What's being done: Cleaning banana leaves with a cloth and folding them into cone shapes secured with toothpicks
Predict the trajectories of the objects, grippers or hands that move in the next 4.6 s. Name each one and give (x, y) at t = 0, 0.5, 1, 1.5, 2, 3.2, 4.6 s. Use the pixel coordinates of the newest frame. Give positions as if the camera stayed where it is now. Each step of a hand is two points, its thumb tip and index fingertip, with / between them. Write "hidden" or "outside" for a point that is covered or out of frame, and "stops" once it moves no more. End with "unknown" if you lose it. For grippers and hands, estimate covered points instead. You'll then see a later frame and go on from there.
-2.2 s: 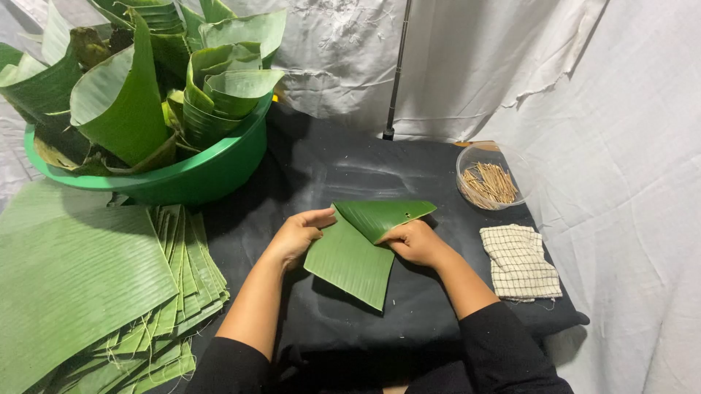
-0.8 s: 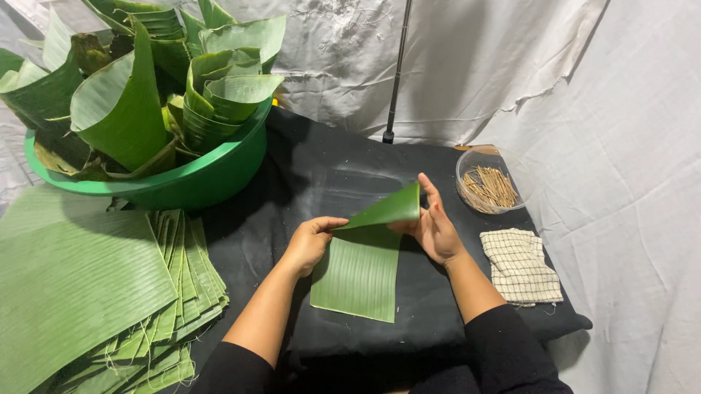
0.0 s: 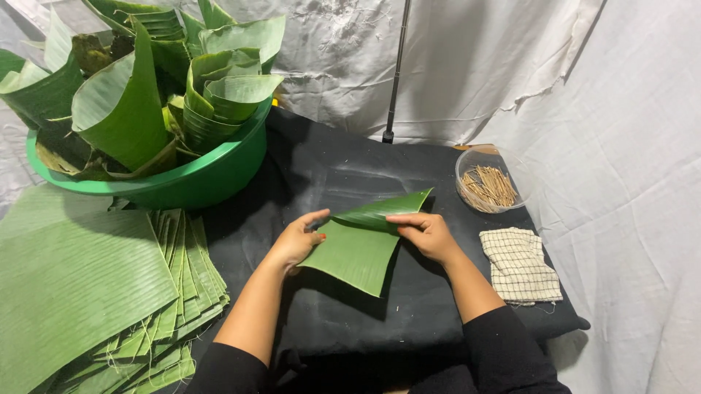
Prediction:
banana leaf piece with a small hole: (361, 243) (365, 230) (364, 210) (383, 228) (375, 244) (379, 242) (378, 232)
left hand: (323, 239)/(327, 213) (315, 217)/(324, 213) (357, 243)/(331, 193) (363, 275)/(367, 217) (365, 293)/(379, 264) (370, 244)/(373, 252) (365, 237)/(372, 250)
right hand: (396, 231)/(389, 219) (394, 236)/(387, 228) (391, 232)/(402, 236) (383, 258)/(396, 251) (377, 266)/(399, 261) (390, 237)/(383, 202) (383, 253)/(385, 246)

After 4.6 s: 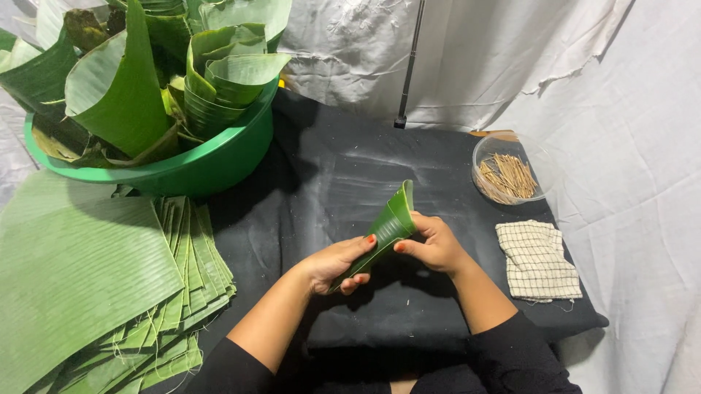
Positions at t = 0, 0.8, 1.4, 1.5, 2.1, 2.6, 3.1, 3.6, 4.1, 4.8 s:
banana leaf piece with a small hole: (388, 228) (390, 220) (383, 282) (383, 287) (373, 252) (374, 233) (402, 230) (430, 183) (446, 179) (449, 177)
left hand: (373, 232)/(380, 245) (383, 248)/(383, 228) (379, 268)/(374, 250) (377, 271)/(367, 258) (359, 258)/(359, 251) (363, 255)/(364, 241) (393, 238)/(396, 230) (422, 192)/(420, 194) (439, 193)/(433, 194) (442, 195)/(437, 195)
right hand: (392, 250)/(394, 243) (389, 239)/(393, 230) (384, 276)/(389, 262) (378, 275)/(383, 259) (362, 260)/(361, 212) (414, 251)/(406, 234) (447, 255)/(447, 221) (546, 221)/(552, 206) (503, 168)/(497, 168) (489, 164)/(490, 168)

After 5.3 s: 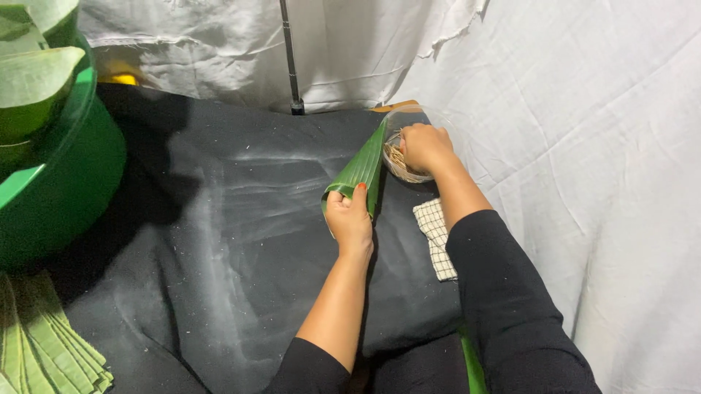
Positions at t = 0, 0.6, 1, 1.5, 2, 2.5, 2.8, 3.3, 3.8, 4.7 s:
banana leaf piece with a small hole: (361, 170) (362, 169) (361, 171) (354, 171) (353, 173) (353, 170) (358, 169) (360, 170) (364, 168) (384, 168)
wooden toothpick: hidden (419, 140) (409, 147) (366, 185) (362, 189) (360, 186) (364, 186) (363, 189) (361, 189) (383, 182)
left hand: (359, 186)/(354, 188) (357, 188)/(352, 189) (357, 190)/(353, 192) (357, 189)/(353, 189) (358, 191)/(354, 192) (345, 188)/(343, 187) (352, 187)/(348, 181) (354, 190)/(350, 183) (366, 189)/(360, 180) (376, 188)/(330, 171)
right hand: (404, 140)/(407, 145) (419, 150)/(417, 135) (416, 152)/(411, 148) (375, 186)/(369, 185) (368, 189)/(364, 188) (370, 186)/(362, 185) (374, 185)/(369, 185) (371, 186)/(367, 185) (378, 186)/(390, 173) (445, 185)/(443, 179)

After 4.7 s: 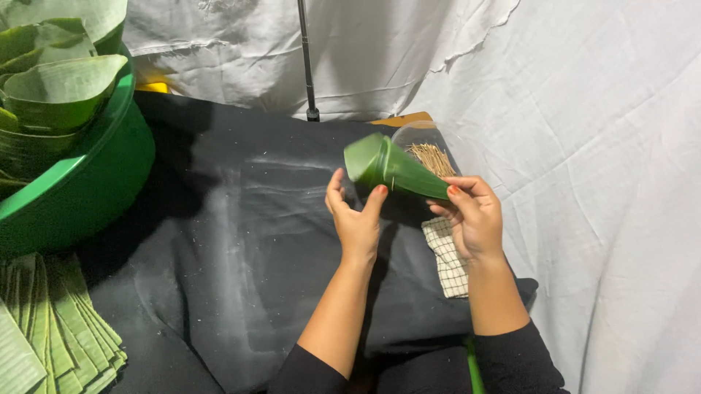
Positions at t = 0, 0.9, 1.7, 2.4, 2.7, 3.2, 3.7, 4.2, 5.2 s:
banana leaf piece with a small hole: (394, 167) (389, 222) (181, 216) outside outside outside outside outside hidden
rectangular banana leaf piece: (15, 352) (15, 352) (15, 352) (15, 352) (15, 352) (15, 352) (15, 352) (15, 352) outside
wooden toothpick: (393, 183) hidden (212, 204) hidden hidden hidden hidden hidden hidden
left hand: (386, 188)/(343, 171) (380, 269)/(374, 230) (145, 230)/(146, 216) outside outside outside outside outside outside
right hand: (452, 188)/(450, 182) (425, 194)/(410, 188) (284, 158)/(250, 151) outside outside outside outside (33, 289)/outside (143, 322)/(147, 278)

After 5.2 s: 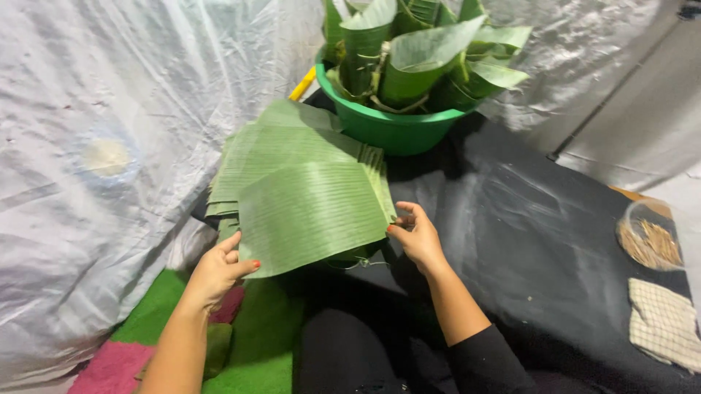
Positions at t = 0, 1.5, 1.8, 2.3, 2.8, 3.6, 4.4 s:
rectangular banana leaf piece: (312, 216) (480, 247) (518, 259) (524, 254) stops
white checkered cloth: (664, 322) (664, 322) (664, 322) (662, 312) (519, 255) (531, 249) (591, 253)
left hand: (254, 268)/(233, 239) (417, 249)/(415, 218) (449, 251)/(442, 226) (453, 244)/(456, 234) stops
right hand: (386, 230)/(397, 206) (551, 287)/(555, 275) (592, 316)/(595, 301) (630, 318)/(635, 305) (475, 253)/(482, 232) (500, 235)/(505, 223) (572, 245)/(576, 236)

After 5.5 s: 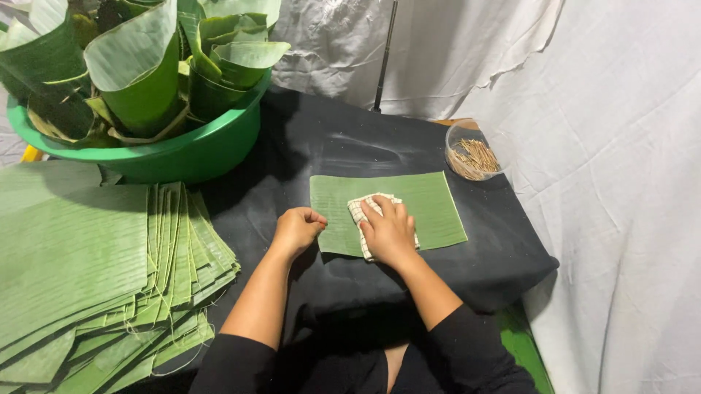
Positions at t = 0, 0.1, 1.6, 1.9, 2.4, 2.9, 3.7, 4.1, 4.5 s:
white checkered cloth: (380, 223) (387, 223) (434, 223) (381, 234) (381, 234) (352, 225) (376, 205) (311, 198) (400, 195)
left hand: (322, 229)/(325, 225) (320, 231)/(323, 226) (324, 234)/(327, 229) (322, 233)/(324, 229) (354, 230)/(354, 221) (380, 236)/(373, 215) (408, 217)/(401, 198) (331, 193)/(330, 188) (418, 208)/(398, 184)
right hand: (364, 225)/(362, 207) (376, 223)/(371, 205) (428, 224)/(430, 203) (410, 218)/(408, 204) (442, 227)/(442, 212) stops

